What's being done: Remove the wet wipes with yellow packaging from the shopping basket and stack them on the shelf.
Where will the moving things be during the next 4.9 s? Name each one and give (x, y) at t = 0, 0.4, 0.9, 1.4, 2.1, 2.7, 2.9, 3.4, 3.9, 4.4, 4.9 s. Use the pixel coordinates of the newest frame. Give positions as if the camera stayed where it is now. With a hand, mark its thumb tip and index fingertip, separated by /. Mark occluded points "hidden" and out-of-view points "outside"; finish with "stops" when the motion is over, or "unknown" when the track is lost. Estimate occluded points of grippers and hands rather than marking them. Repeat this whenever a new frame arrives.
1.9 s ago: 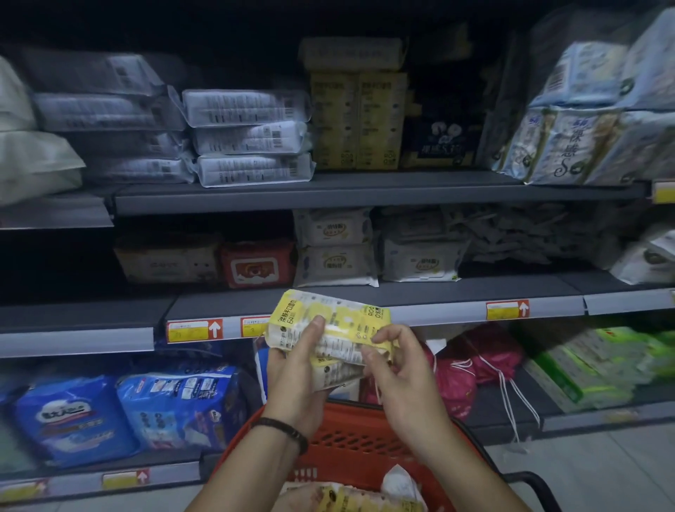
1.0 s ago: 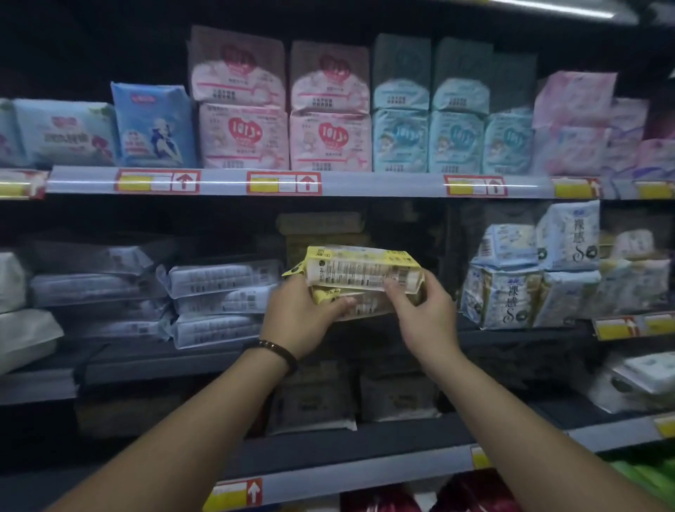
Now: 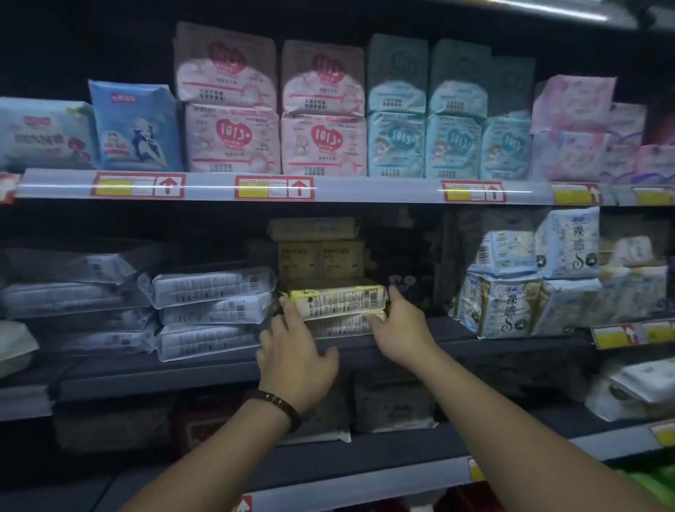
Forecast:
left hand: (335, 339)/(281, 292) outside outside outside outside outside outside outside outside outside outside/(265, 471)
right hand: (368, 312)/(383, 290) outside outside outside outside outside outside outside outside outside/(389, 511) outside/(396, 497)

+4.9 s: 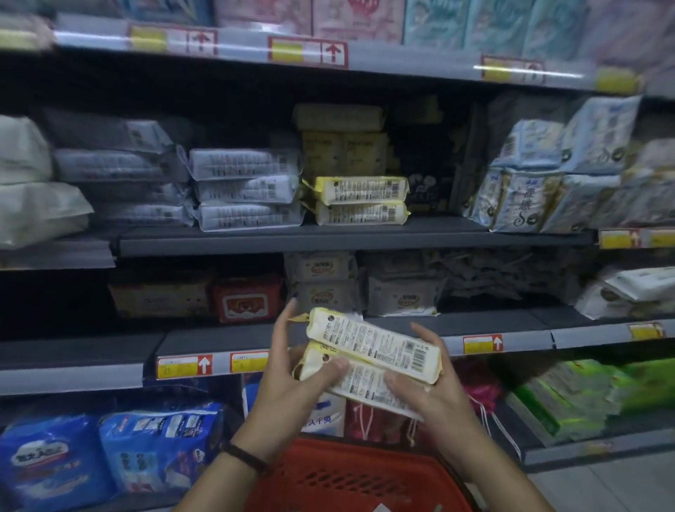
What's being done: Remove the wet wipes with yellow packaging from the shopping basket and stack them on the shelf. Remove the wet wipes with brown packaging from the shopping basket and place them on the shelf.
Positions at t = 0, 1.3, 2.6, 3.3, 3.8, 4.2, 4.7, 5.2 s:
yellow wet wipes pack: (373, 344) (356, 137) hidden hidden hidden hidden hidden (366, 126)
yellow wet wipes pack: (361, 382) (360, 168) hidden hidden hidden hidden (372, 159) (372, 159)
brown adobibi wet wipes pack: outside outside outside outside outside outside (304, 480) (268, 394)
left hand: (344, 361)/(303, 299) (336, 179)/(345, 144) outside (312, 511)/(308, 498) (330, 505)/(318, 502) (303, 498)/(292, 498) (254, 423)/(266, 454) (205, 379)/(198, 368)
right hand: (382, 383)/(406, 329) (379, 132)/(392, 147) outside outside outside outside (345, 486)/(333, 444) (289, 426)/(311, 375)

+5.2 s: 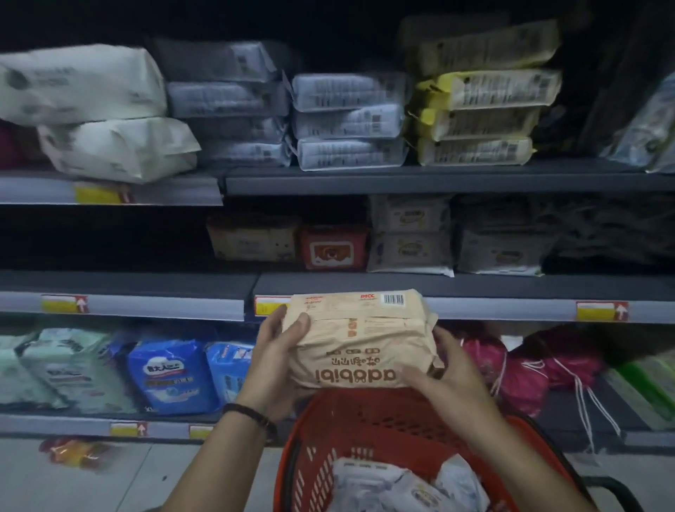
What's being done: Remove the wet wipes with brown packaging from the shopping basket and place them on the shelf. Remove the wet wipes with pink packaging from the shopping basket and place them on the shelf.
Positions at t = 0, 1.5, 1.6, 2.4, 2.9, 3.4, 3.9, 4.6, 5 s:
brown adobibi wet wipes pack: (361, 340) (226, 259) (232, 263) stops
pink wet wipes pack: outside outside outside outside outside (453, 386) (395, 312) (330, 256) (326, 263)
left hand: (309, 318)/(299, 308) (267, 297)/(257, 278) (325, 344)/(320, 333) (453, 486)/(440, 462) (428, 473)/(418, 452) (402, 357)/(426, 421) (365, 315)/(367, 320) (314, 263)/(300, 239) (303, 274)/(310, 264)
right hand: (394, 372)/(414, 325) (322, 306)/(322, 299) (379, 346)/(376, 347) outside outside (454, 397)/(466, 367) (410, 330)/(445, 282) (356, 269)/(354, 250) (363, 284)/(361, 271)

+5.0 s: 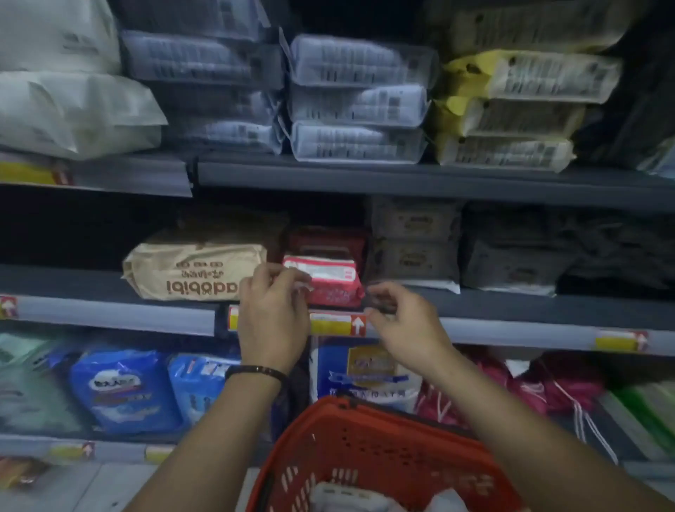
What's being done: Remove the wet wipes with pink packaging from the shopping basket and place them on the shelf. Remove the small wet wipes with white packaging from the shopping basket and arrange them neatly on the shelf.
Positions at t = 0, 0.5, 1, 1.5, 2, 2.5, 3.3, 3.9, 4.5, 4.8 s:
small white wet wipes pack: (447, 501) (447, 501) outside outside (483, 471) (482, 484) (462, 385) (458, 298) (416, 279) (426, 287)
small white wet wipes pack: outside outside outside outside (394, 474) (410, 496) (423, 418) (392, 388) (373, 379) (402, 380)
left hand: (294, 292)/(304, 281) outside outside outside (415, 459)/(394, 401) (462, 454)/(457, 429) (439, 377)/(449, 381) (426, 386)/(413, 361) (386, 400)/(407, 361) (412, 407)/(442, 344)
right hand: (366, 309)/(365, 292) outside outside outside/(466, 507) (507, 435)/(500, 433) (466, 413)/(465, 422) (438, 407)/(466, 396) (444, 310)/(493, 307) (419, 285)/(456, 276) (453, 339)/(456, 336)

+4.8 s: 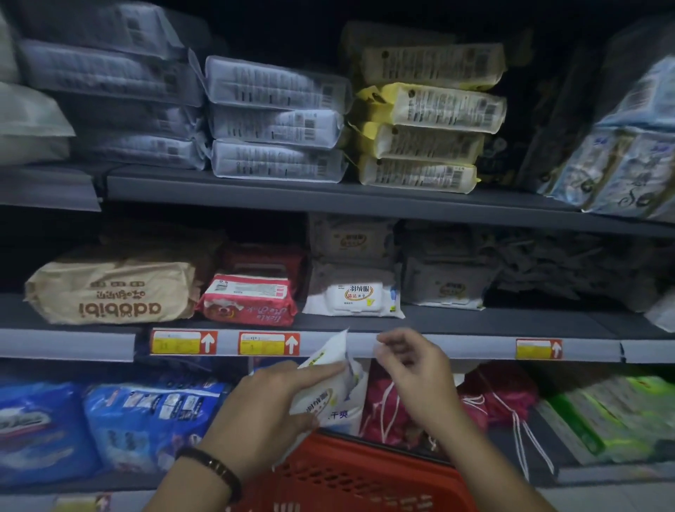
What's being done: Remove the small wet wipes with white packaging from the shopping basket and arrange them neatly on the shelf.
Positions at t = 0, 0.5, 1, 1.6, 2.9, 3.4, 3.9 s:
small white wet wipes pack: (320, 393) (381, 292) (376, 300) (362, 303) stops
left hand: (328, 420)/(353, 354) (372, 300)/(387, 268) (363, 304)/(376, 288) (342, 498)/(349, 503) outside outside outside/(271, 506)
right hand: (375, 349)/(377, 346) (409, 305)/(411, 278) (393, 337)/(396, 306) (380, 453)/(374, 449) outside outside outside

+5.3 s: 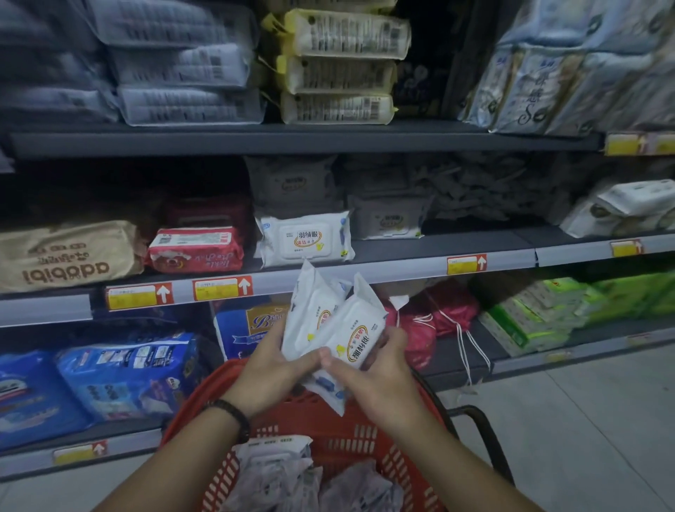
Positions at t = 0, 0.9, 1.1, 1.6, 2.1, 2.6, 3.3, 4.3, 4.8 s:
small white wet wipes pack: (353, 336) (347, 324) (347, 313) (375, 291) (398, 226) (403, 226) (445, 219) hidden hidden
small white wet wipes pack: (312, 314) (304, 326) (301, 321) (327, 293) (341, 291) (359, 274) (396, 225) (406, 227) (412, 228)
left hand: (329, 351)/(316, 317) (328, 329)/(314, 308) (313, 323)/(311, 302) (330, 288)/(333, 280) (354, 292)/(340, 269) (365, 273)/(361, 259) (406, 215)/(399, 211) (394, 273)/(403, 232) (405, 278)/(406, 249)
right hand: (323, 358)/(366, 330) (374, 344)/(344, 287) (347, 335)/(370, 284) (351, 319)/(389, 276) (370, 239)/(422, 213) (405, 221)/(425, 209) (404, 210)/(400, 245) (416, 226)/(431, 219) (433, 251)/(433, 231)

